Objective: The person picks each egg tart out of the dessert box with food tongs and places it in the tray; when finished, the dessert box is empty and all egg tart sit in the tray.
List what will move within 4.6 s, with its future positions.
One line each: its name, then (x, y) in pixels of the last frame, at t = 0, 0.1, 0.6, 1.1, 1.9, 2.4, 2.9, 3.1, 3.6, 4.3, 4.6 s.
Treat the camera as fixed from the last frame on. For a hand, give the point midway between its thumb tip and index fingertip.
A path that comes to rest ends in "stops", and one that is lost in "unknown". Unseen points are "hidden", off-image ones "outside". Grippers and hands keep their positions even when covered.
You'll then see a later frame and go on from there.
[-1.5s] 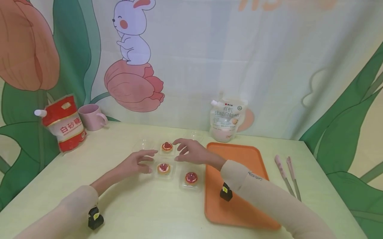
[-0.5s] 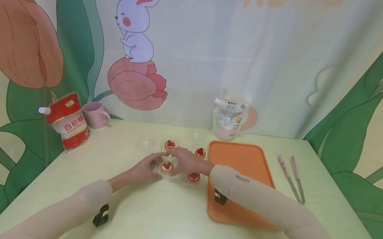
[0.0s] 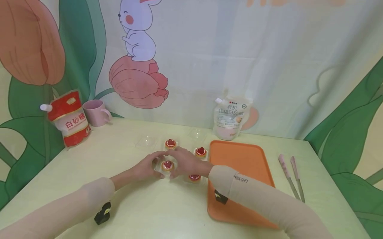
clear plastic dome lid: (168, 165) (168, 165) (168, 165) (168, 164) (168, 163) (170, 159) (175, 155) (180, 153) (183, 147) (181, 147) (178, 149)
left hand: (169, 160) (169, 161) (169, 161) (169, 161) (168, 160) (168, 159) (168, 159) (168, 160) (169, 160) (165, 139) (167, 138)
right hand: (169, 162) (168, 162) (168, 162) (168, 161) (166, 160) (167, 157) (173, 154) (178, 151) (180, 144) (177, 138) (176, 138)

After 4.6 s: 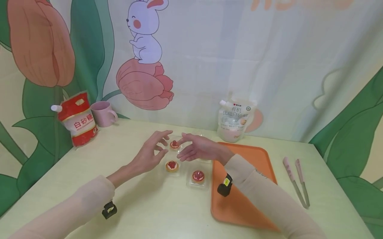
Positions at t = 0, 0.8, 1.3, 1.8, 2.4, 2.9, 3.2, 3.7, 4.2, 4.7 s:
clear plastic dome lid: (183, 149) (176, 148) (170, 144) (165, 141) (154, 144) (144, 146) (144, 151) (143, 156) stops
left hand: (172, 139) (170, 141) (165, 138) (160, 137) (152, 140) (143, 142) (142, 147) (141, 151) stops
right hand: (180, 139) (178, 138) (177, 135) (173, 136) (163, 140) (154, 143) (153, 149) (152, 153) stops

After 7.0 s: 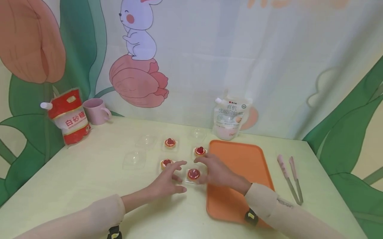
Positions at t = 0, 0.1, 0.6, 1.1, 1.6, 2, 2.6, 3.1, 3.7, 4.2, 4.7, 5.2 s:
left hand: (187, 171) (188, 171) (191, 172) (191, 172) (193, 172) stops

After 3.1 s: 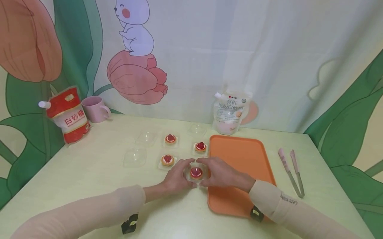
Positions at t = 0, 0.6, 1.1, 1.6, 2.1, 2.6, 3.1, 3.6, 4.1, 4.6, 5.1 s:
clear plastic dome lid: (196, 172) (197, 172) (196, 172) (196, 172) (196, 172) (199, 168) (210, 165) (218, 165) (220, 162) (221, 160) (220, 154)
left hand: (195, 168) (196, 168) (196, 167) (196, 168) (196, 168) (195, 167) (194, 169) (198, 168) (198, 167) (197, 166) (197, 155)
right hand: (197, 169) (198, 168) (197, 168) (194, 169) (195, 167) (197, 166) (207, 164) (211, 164) (213, 160) (213, 156) (217, 145)

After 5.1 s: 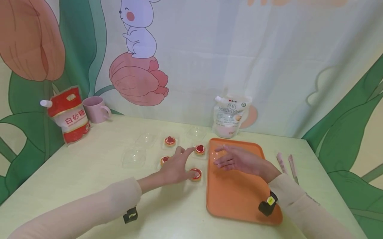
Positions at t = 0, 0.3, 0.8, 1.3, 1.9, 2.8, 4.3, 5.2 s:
clear plastic dome lid: (219, 156) (215, 154) (203, 148) (190, 147) (174, 143) (140, 169) (131, 173) (137, 179)
left hand: (197, 157) (198, 141) (194, 139) (182, 139) (170, 136) (138, 161) (129, 165) (133, 168)
right hand: (216, 147) (212, 145) (202, 140) (189, 139) (183, 136) (152, 164) (142, 168) (146, 172)

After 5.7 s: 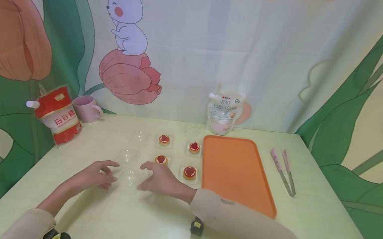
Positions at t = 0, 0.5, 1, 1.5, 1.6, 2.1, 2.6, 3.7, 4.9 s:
metal food tongs with pink tips: (282, 171) (282, 171) (282, 171) (282, 171) (282, 171) (282, 171) (282, 171) (281, 172) (288, 140)
left hand: (124, 168) (123, 159) (145, 145) (166, 139) (167, 137) stops
right hand: (144, 174) (166, 160) (203, 141) (237, 141) (241, 142) (256, 147) (270, 155) (274, 163) (279, 141)

